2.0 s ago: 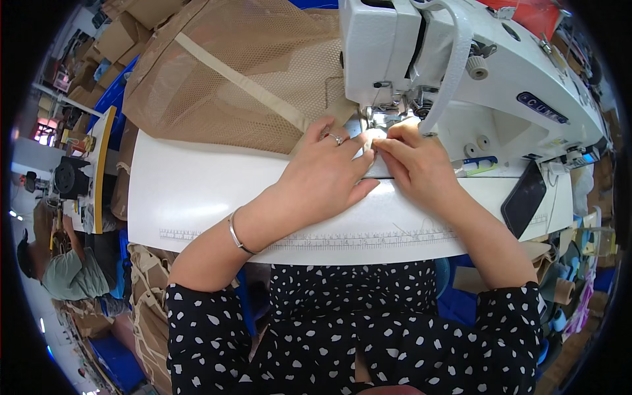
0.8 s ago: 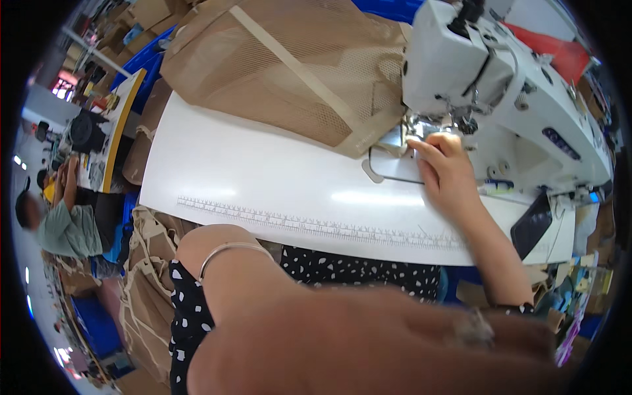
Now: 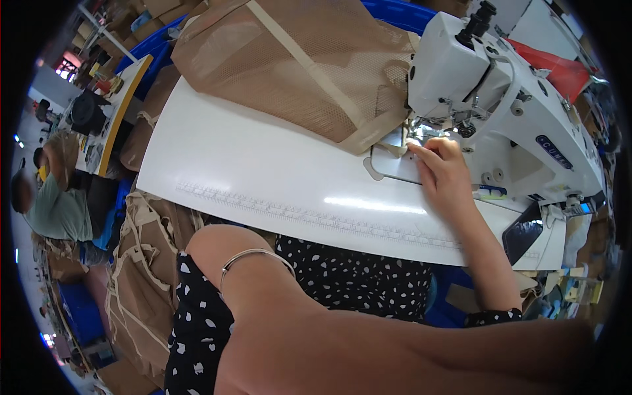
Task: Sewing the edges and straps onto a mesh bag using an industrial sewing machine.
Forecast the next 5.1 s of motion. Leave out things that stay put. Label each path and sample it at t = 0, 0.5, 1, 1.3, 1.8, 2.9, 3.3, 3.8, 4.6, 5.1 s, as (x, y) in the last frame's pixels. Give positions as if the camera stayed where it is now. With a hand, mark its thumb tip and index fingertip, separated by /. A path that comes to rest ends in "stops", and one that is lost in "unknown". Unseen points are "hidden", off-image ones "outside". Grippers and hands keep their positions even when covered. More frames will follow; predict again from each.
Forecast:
brown mesh bag with beige straps: (296, 67) (294, 66) (302, 47) (304, 44) (308, 48) outside (247, 25) (227, 154) (269, 151) (270, 156)
left hand: outside (393, 362)/(445, 352) (321, 126)/(343, 96) (332, 126)/(349, 107) (321, 134)/(329, 123) outside (213, 180)/(255, 150) (258, 257)/(276, 243) (271, 272)/(316, 262) (291, 285)/(319, 263)
right hand: (421, 163)/(412, 145) (420, 164)/(411, 146) (397, 178)/(389, 143) (397, 181)/(390, 146) (365, 145)/(358, 125) (368, 141)/(370, 97) (370, 194)/(357, 173) (390, 204)/(378, 181) (397, 206)/(396, 191) (402, 191)/(401, 172)

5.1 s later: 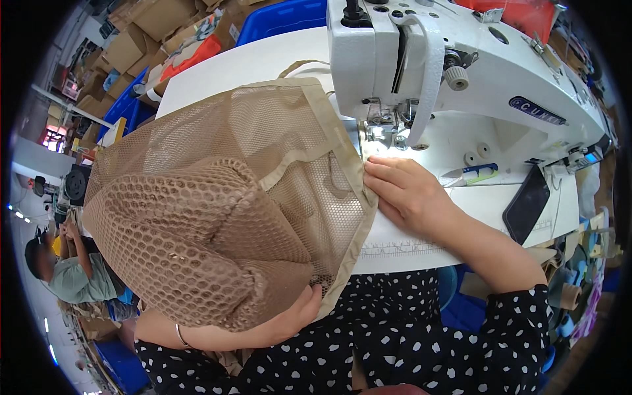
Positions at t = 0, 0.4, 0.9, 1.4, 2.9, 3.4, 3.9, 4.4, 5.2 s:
brown mesh bag with beige straps: (232, 202) (225, 195) (227, 179) (244, 170) (244, 177) (244, 153) (247, 162) (257, 175) (265, 193)
left hand: (283, 316)/(306, 291) (290, 305)/(327, 284) (328, 283)/(351, 255) (370, 255)/(371, 231) (368, 189)/(356, 179) (346, 188)/(349, 164) (354, 179)/(359, 154) (365, 177)/(372, 150) (288, 228)/(288, 179)
right hand: (377, 199)/(369, 181) (372, 192)/(373, 178) (383, 188)/(371, 173) (382, 184)/(373, 167) (385, 178)/(374, 163) (385, 174)/(373, 160) (388, 169)/(374, 150) (384, 165)/(375, 146) (375, 201)/(365, 164)

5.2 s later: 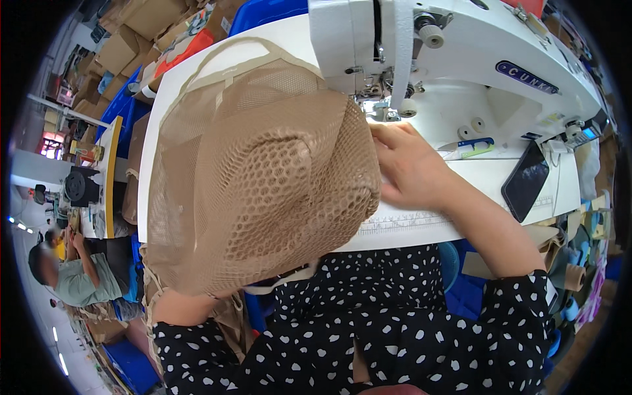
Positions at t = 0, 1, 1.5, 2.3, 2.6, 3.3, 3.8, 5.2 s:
brown mesh bag with beige straps: (259, 173) (227, 126) (219, 136) (212, 131) (209, 127) (205, 119) (199, 115) (184, 133)
left hand: (283, 206)/(280, 156) (328, 221)/(361, 184) (333, 229)/(361, 194) (348, 206)/(368, 180) (341, 201)/(371, 179) (339, 201)/(369, 181) (350, 236)/(374, 189) (209, 216)/(217, 197)
right hand: (370, 177)/(358, 141) (370, 192)/(365, 175) (380, 183)/(369, 174) (385, 160)/(374, 155) (386, 161)/(374, 155) (385, 161)/(372, 156) (387, 163)/(373, 156) (365, 206)/(361, 164)

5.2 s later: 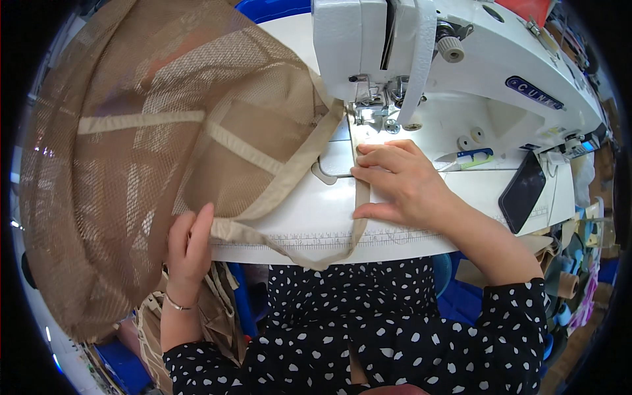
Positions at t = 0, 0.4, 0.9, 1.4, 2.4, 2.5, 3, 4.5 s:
brown mesh bag with beige straps: (173, 138) (164, 172) (163, 177) (166, 182) (155, 141) (155, 121) (189, 102) (243, 172)
left hand: (199, 224)/(207, 206) (257, 279)/(277, 264) (270, 275)/(283, 249) (279, 267)/(292, 237) (309, 217)/(309, 211) (314, 207)/(313, 199) (289, 218)/(291, 192) (363, 242)/(349, 172)
right hand: (360, 216)/(357, 173) (360, 216)/(357, 172) (359, 214)/(356, 172) (361, 212)/(355, 170) (358, 202)/(355, 170) (358, 202)/(353, 170) (361, 186)/(357, 175) (374, 176)/(363, 154)

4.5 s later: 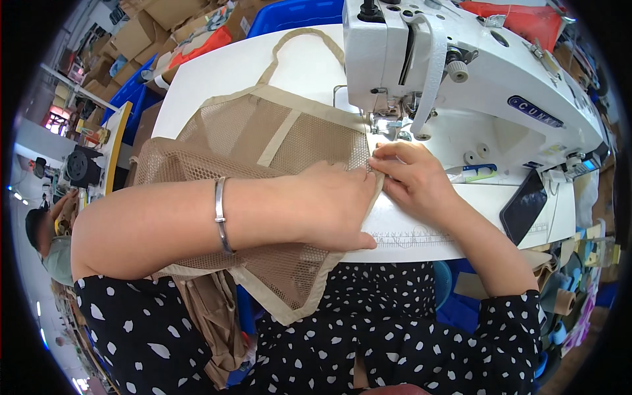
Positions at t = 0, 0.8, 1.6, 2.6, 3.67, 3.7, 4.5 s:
brown mesh bag with beige straps: (262, 168) (253, 167) (256, 180) (274, 178) (267, 164) stops
left hand: (370, 242)/(362, 177) (357, 229)/(357, 163) (284, 246)/(312, 221) (344, 195)/(330, 160) (349, 170)/(362, 155) (348, 170)/(360, 156) (344, 165)/(359, 155)
right hand: (384, 183)/(375, 162) (379, 176)/(375, 149) (358, 202)/(349, 172) (381, 212)/(365, 193) (380, 187)/(374, 176) (380, 185)/(374, 174) (387, 184)/(379, 172)

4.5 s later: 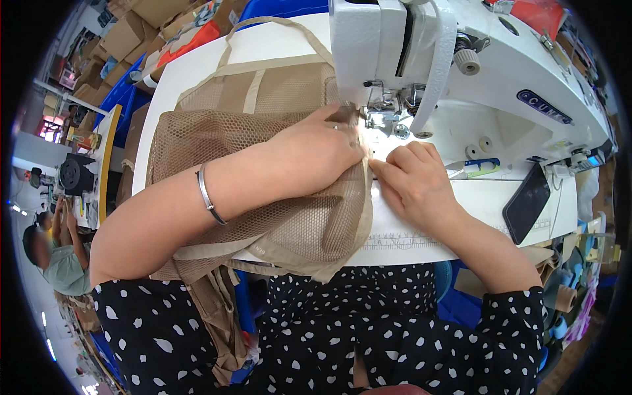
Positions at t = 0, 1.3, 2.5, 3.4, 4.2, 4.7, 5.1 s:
brown mesh bag with beige straps: (217, 321) (217, 321) (217, 321) (217, 321) (180, 345) (108, 179) (183, 149)
left hand: (338, 162)/(354, 150) (342, 216)/(375, 175) (286, 98)/(289, 88) (263, 144)/(259, 123) (134, 310)/(137, 310) (143, 251)/(145, 228) (236, 173)/(234, 130)
right hand: (384, 181)/(375, 169) (395, 317)/(373, 299) unknown

